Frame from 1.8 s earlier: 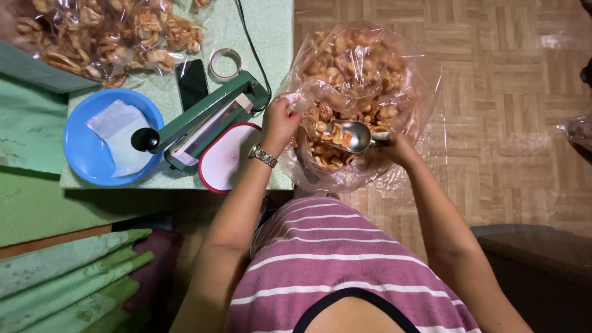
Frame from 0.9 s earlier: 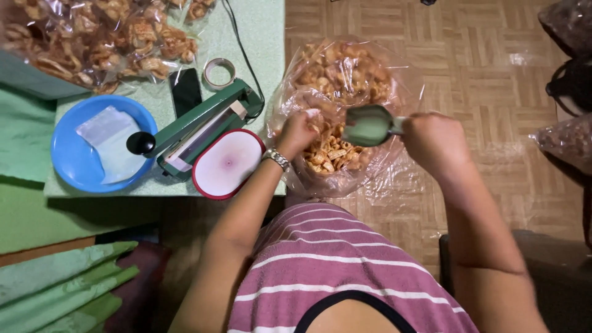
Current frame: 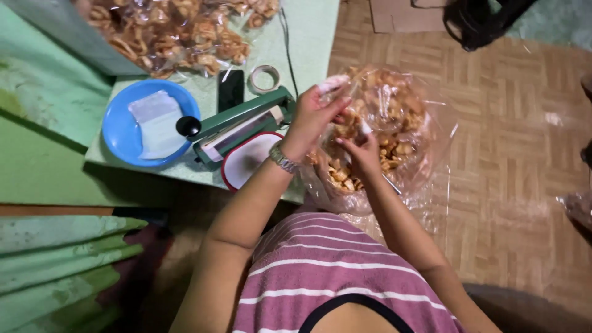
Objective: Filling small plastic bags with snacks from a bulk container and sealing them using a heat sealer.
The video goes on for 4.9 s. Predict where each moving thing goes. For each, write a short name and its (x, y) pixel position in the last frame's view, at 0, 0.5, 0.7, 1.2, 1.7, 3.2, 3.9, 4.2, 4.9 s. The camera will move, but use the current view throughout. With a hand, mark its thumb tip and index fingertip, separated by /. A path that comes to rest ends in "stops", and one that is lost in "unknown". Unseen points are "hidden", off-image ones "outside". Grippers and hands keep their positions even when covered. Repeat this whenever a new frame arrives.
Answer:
small clear plastic snack bag: (344, 113) (320, 130) (298, 140) (271, 144) (291, 139) (340, 138) (337, 152) (330, 161) (310, 170)
left hand: (349, 99)/(340, 84) (330, 150)/(321, 132) (308, 167)/(298, 145) (283, 164)/(270, 147) (299, 162)/(287, 138) (325, 172)/(318, 153) (318, 180)/(333, 148) (313, 178)/(328, 146) (308, 194)/(311, 171)
right hand: (330, 139)/(345, 120) (350, 142)/(359, 121) (342, 155)/(351, 151) (312, 159)/(310, 147) (316, 153)/(310, 145) (355, 139)/(365, 118) (362, 145)/(364, 130) (349, 164)/(347, 151) (320, 165)/(325, 163)

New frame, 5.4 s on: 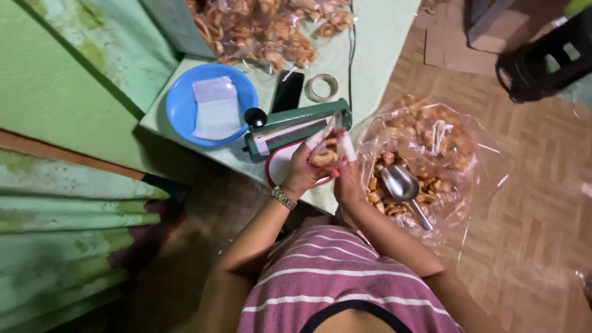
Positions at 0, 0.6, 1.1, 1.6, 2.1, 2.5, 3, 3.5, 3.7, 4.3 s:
small clear plastic snack bag: (325, 153) (308, 151) (313, 151) (302, 150) (259, 149) (290, 157) (299, 149) (295, 147) (293, 145) (293, 141)
green heat sealer: (296, 128) (296, 128) (296, 128) (296, 128) (296, 128) (296, 128) (296, 128) (297, 121) (297, 120) (300, 116)
left hand: (337, 173)/(325, 128) (304, 144)/(297, 129) (308, 141)/(308, 133) (300, 147)/(297, 143) (222, 157)/(209, 148) (259, 140)/(249, 123) (267, 127)/(272, 112) (275, 98)/(265, 109) (271, 93)/(259, 107) (267, 82)/(258, 99)
right hand: (340, 157)/(334, 163) (314, 149)/(317, 130) (318, 141)/(320, 122) (303, 146)/(301, 124) (236, 126)/(237, 125) (271, 115)/(276, 113) (290, 109)/(291, 110) (283, 103)/(293, 105) (280, 97)/(288, 97) (293, 138)/(302, 140)

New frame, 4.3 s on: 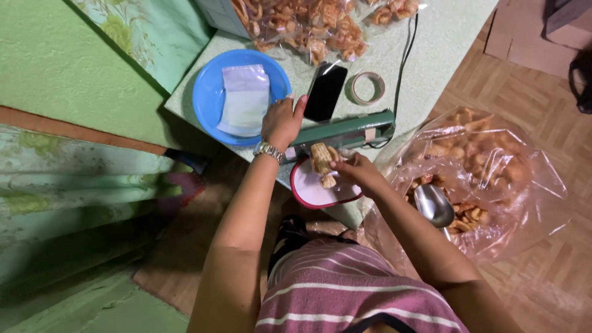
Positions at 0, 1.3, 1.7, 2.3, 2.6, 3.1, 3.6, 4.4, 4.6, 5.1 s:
metal scoop: (436, 208) (436, 208) (436, 208) (436, 208) (429, 207) (474, 230) (457, 228) (443, 227) (426, 233) (427, 227)
small clear plastic snack bag: hidden hidden hidden (309, 99) (419, 189) (415, 214) (404, 210) (412, 210) (413, 207) (418, 210)
left hand: (306, 95)/(293, 107) (264, 133)/(257, 137) (249, 142)/(253, 142) (311, 99)/(318, 100) (434, 185)/(447, 184) (430, 210)/(437, 201) (420, 208)/(420, 199) (424, 209)/(433, 196) (423, 201)/(429, 191) (424, 206)/(434, 195)
right hand: (327, 163)/(335, 160) (361, 67)/(360, 51) (429, 163)/(433, 143) (487, 231)/(540, 219) (449, 226)/(451, 236) (493, 257)/(496, 257) (474, 254)/(472, 254) (451, 244)/(451, 249) (438, 253)/(444, 251) (433, 245)/(438, 246)

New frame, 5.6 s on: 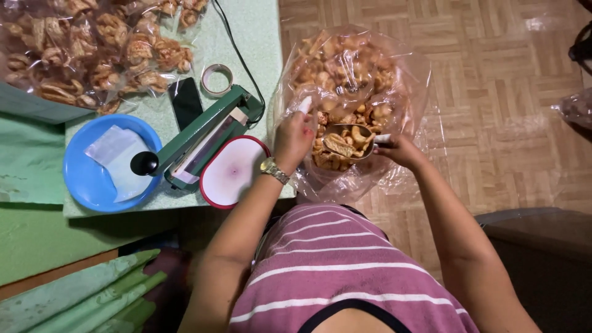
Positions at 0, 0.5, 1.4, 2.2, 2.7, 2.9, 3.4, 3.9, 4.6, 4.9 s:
metal scoop: (352, 142) (375, 130) (355, 137) (345, 145) stops
small clear plastic snack bag: (312, 125) (336, 128) (332, 130) (322, 123) (314, 123) (317, 122) (317, 125) (326, 124) (325, 125) (315, 131)
left hand: (310, 132)/(311, 124) (335, 133)/(333, 129) (319, 131)/(323, 118) (310, 129)/(308, 123) (308, 130)/(305, 125) (312, 133)/(306, 127) (313, 136)/(310, 127) (314, 135)/(313, 126) (314, 131)/(315, 120) (307, 117)/(301, 86)
right hand: (373, 157)/(374, 147) (403, 150)/(410, 141) (376, 150)/(384, 141) (350, 137)/(356, 125) (322, 143)/(319, 124) (324, 131)/(326, 112) (322, 144)/(322, 124) (334, 115)/(343, 89) (340, 131)/(352, 104) (338, 135)/(330, 107)

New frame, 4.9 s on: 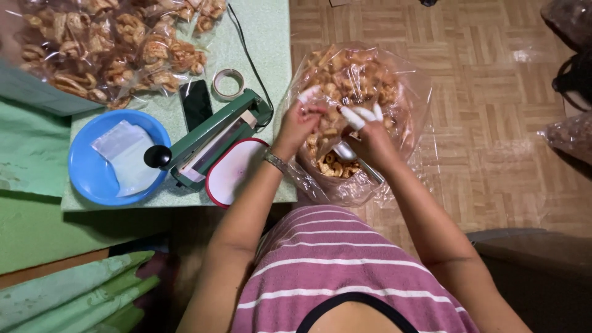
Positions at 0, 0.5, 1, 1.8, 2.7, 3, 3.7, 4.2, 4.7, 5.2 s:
small clear plastic snack bag: (325, 132) (323, 131) (314, 149) (283, 149) (288, 139) (267, 142) (222, 162) (222, 161) (207, 174) (176, 191)
left hand: (318, 119)/(313, 89) (332, 133)/(329, 115) (314, 166)/(313, 153) (292, 165)/(279, 143) (297, 164)/(281, 140) (282, 162)/(260, 129) (220, 162)/(199, 146) (216, 153)/(209, 147) (211, 167)/(199, 164) (157, 200)/(139, 198)
right hand: (346, 138)/(340, 110) (327, 117)/(325, 95) (309, 124)/(308, 109) (329, 161)/(322, 147) (319, 115)/(330, 76) (282, 143)/(277, 124) (228, 157)/(223, 133) (222, 153)/(212, 135) (207, 170)/(190, 156) (159, 178)/(152, 180)

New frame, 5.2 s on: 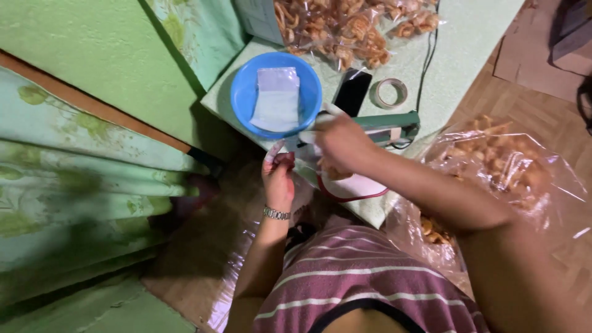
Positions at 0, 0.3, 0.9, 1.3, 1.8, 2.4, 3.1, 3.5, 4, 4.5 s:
small clear plastic snack bag: (319, 162) (317, 159) (359, 165) (355, 160) (357, 155) (359, 154) (368, 176) (407, 53) hidden hidden
left hand: (293, 156)/(282, 144) (285, 145)/(274, 130) (330, 131)/(339, 121) (331, 126)/(331, 115) (343, 97)/(324, 107) (343, 93)/(324, 105) (359, 78)/(346, 98) (297, 107)/(287, 108) (282, 137)/(290, 135) (304, 76)/(312, 72)
right hand: (323, 146)/(318, 143) (312, 119)/(300, 119) (356, 121)/(355, 119) (358, 111)/(360, 113) (366, 103)/(363, 93) (357, 150)/(363, 152) (378, 182)/(375, 169) (418, 69)/(421, 68) (474, 140)/(477, 128) (456, 241)/(469, 243)

